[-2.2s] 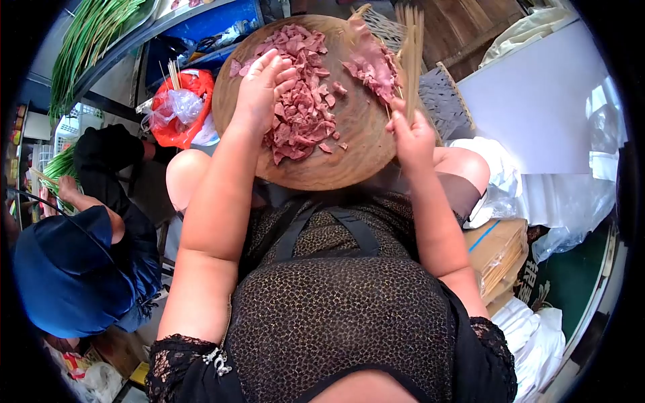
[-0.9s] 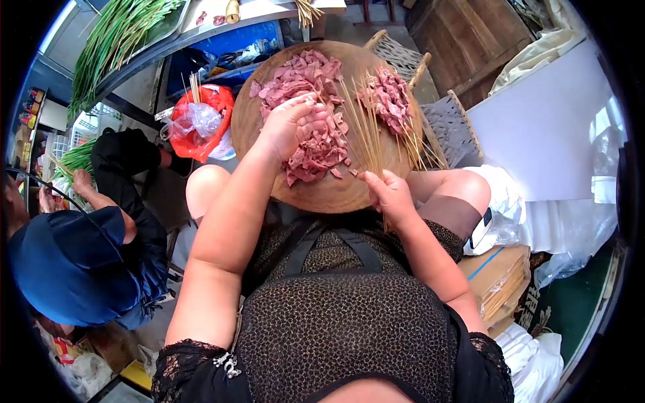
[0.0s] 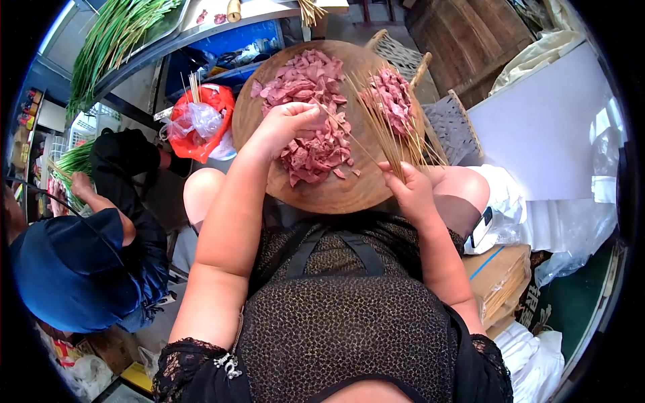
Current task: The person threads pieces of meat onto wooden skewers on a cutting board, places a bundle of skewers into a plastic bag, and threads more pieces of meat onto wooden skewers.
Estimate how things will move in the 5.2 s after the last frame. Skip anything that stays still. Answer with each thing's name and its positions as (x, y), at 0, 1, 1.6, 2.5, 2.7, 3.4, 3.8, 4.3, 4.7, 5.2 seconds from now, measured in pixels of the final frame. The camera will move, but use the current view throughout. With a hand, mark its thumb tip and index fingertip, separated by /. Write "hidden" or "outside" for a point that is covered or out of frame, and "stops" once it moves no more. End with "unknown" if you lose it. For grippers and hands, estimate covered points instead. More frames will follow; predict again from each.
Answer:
bundle of bare wooden skewers: (385, 139) (380, 136) (381, 137) (401, 114) (397, 129) (374, 141) stops
single wooden skewer: (353, 139) (348, 137) (351, 137) (369, 116) (364, 130) (338, 146) (339, 141) (343, 137) (340, 136) (339, 140)
small pink meat piece: (319, 108) (315, 92) (323, 97) (362, 105) (358, 121) (335, 139) (338, 137) hidden hidden hidden
left hand: (316, 109)/(322, 111) (306, 86)/(317, 88) (317, 95)/(325, 94) (310, 117)/(312, 111) (309, 147)/(318, 140) (297, 93)/(311, 91) (299, 89)/(314, 88) (304, 93)/(320, 93) (301, 85)/(317, 83) (305, 88)/(319, 88)
right hand: (386, 176)/(382, 169) (375, 177)/(371, 168) (380, 176)/(376, 167) (390, 159)/(386, 149) (388, 170)/(384, 161) (370, 182)/(364, 174) (373, 183)/(367, 175) (376, 179)/(373, 172) (374, 182)/(369, 173) (368, 184)/(364, 176)

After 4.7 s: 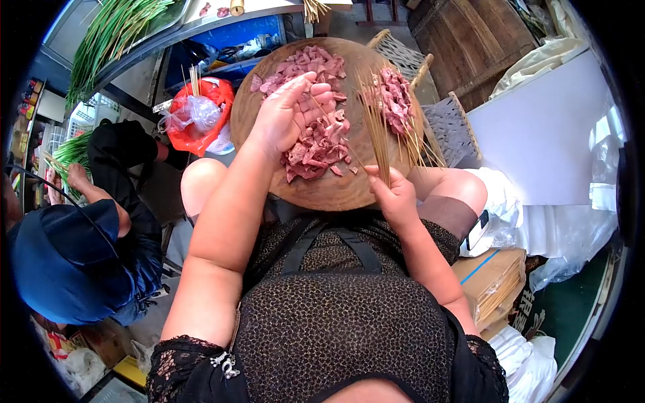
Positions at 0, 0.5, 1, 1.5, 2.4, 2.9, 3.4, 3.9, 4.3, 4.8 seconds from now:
bundle of bare wooden skewers: (378, 136) (376, 137) (380, 138) (386, 134) (360, 130) (366, 137) (363, 122) (373, 101) (402, 123) (371, 140)
single wooden skewer: (339, 133) (337, 136) (338, 136) (338, 124) (324, 131) (325, 138) (327, 133) (338, 125) (366, 129) (330, 135)
small pink meat piece: hidden hidden hidden hidden hidden hidden hidden hidden (367, 131) (341, 151)
pale fatty meat piece: (305, 81) (307, 83) (312, 82) (307, 73) (294, 82) (301, 85) (309, 94) (341, 107) (361, 117) (331, 134)
left hand: (301, 80)/(317, 78) (306, 83)/(320, 83) (311, 86)/(325, 85) (308, 79)/(326, 78) (292, 87)/(303, 86) (298, 88)/(308, 92) (308, 95)/(314, 98) (317, 97)/(330, 98) (318, 162)/(315, 157) (296, 89)/(308, 86)
right hand: (372, 180)/(367, 170) (365, 182)/(361, 173) (365, 184)/(360, 174) (365, 174)/(361, 164) (353, 176)/(348, 166) (350, 176)/(343, 168) (345, 163)/(340, 154) (355, 148)/(349, 140) (379, 164)/(375, 153) (360, 180)/(355, 172)

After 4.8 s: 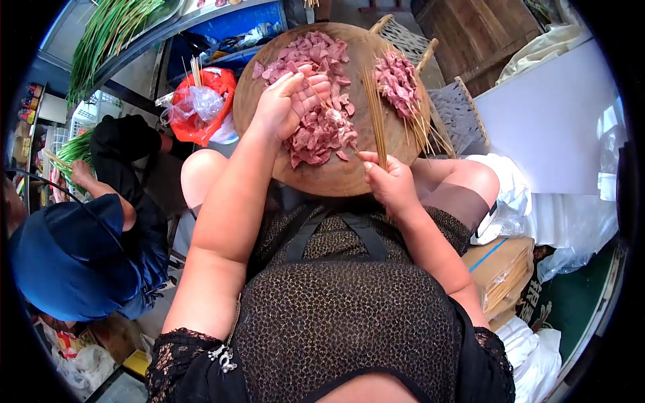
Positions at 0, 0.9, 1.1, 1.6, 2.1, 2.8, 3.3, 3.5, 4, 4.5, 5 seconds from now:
bundle of bare wooden skewers: (376, 123) (378, 117) (380, 115) (379, 118) (401, 100) (381, 122) (379, 124) (379, 125) (382, 125) (385, 121) (369, 109)
single wooden skewer: (334, 119) (340, 115) (340, 113) (339, 115) (359, 104) (336, 124) (333, 121) (334, 123) (339, 123) (340, 122) (331, 118)
small pink meat piece: (346, 135) (351, 128) (353, 128) (352, 132) (368, 114) (351, 141) (350, 141) (352, 144) (355, 140) (355, 139) hidden
pale fatty meat piece: (335, 118) (338, 111) (338, 107) (337, 107) (361, 104) (345, 132) (339, 125) (343, 131) (345, 131) (347, 131) (337, 128)
pink meat slice: (305, 72) (312, 73) (313, 71) (316, 77) (354, 93) hidden hidden hidden hidden hidden hidden
pink meat slice: hidden hidden hidden hidden hidden (295, 88) (295, 75) (297, 75) (306, 79) (313, 80) (312, 79)
left hand: (298, 73)/(310, 69) (302, 73)/(316, 71) (309, 75)/(320, 71) (306, 74)/(321, 73) (312, 88)/(314, 83) (297, 91)/(304, 84) (294, 76)/(301, 74) (296, 77)/(304, 76) (305, 80)/(311, 78) (317, 83)/(319, 78) (305, 72)/(322, 70)
right hand: (366, 164)/(361, 156) (368, 157)/(364, 147) (371, 156)/(366, 145) (369, 158)/(365, 148) (383, 147)/(378, 137) (372, 163)/(365, 155) (370, 167)/(365, 158) (372, 169)/(366, 161) (372, 168)/(367, 157) (371, 165)/(367, 154) (357, 155)/(349, 147)

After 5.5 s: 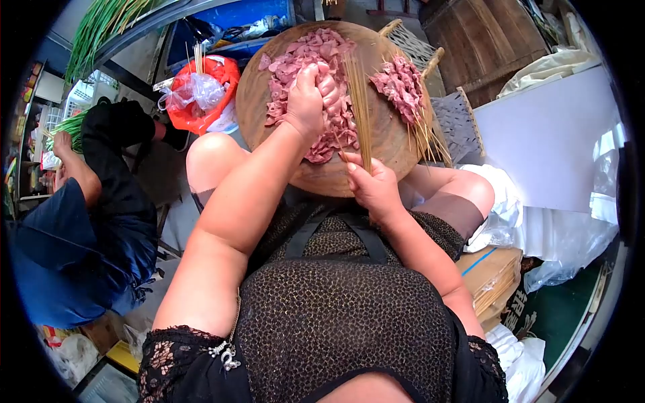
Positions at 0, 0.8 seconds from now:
bundle of bare wooden skewers: (361, 119) (417, 123)
single wooden skewer: (331, 126) (379, 110)
pale fatty meat piece: (360, 121) (381, 111)
pink meat slice: (321, 71) (370, 79)
left hand: (318, 65)/(326, 72) (311, 76)/(314, 72)
right hand: (350, 164)/(343, 154) (398, 164)/(392, 156)

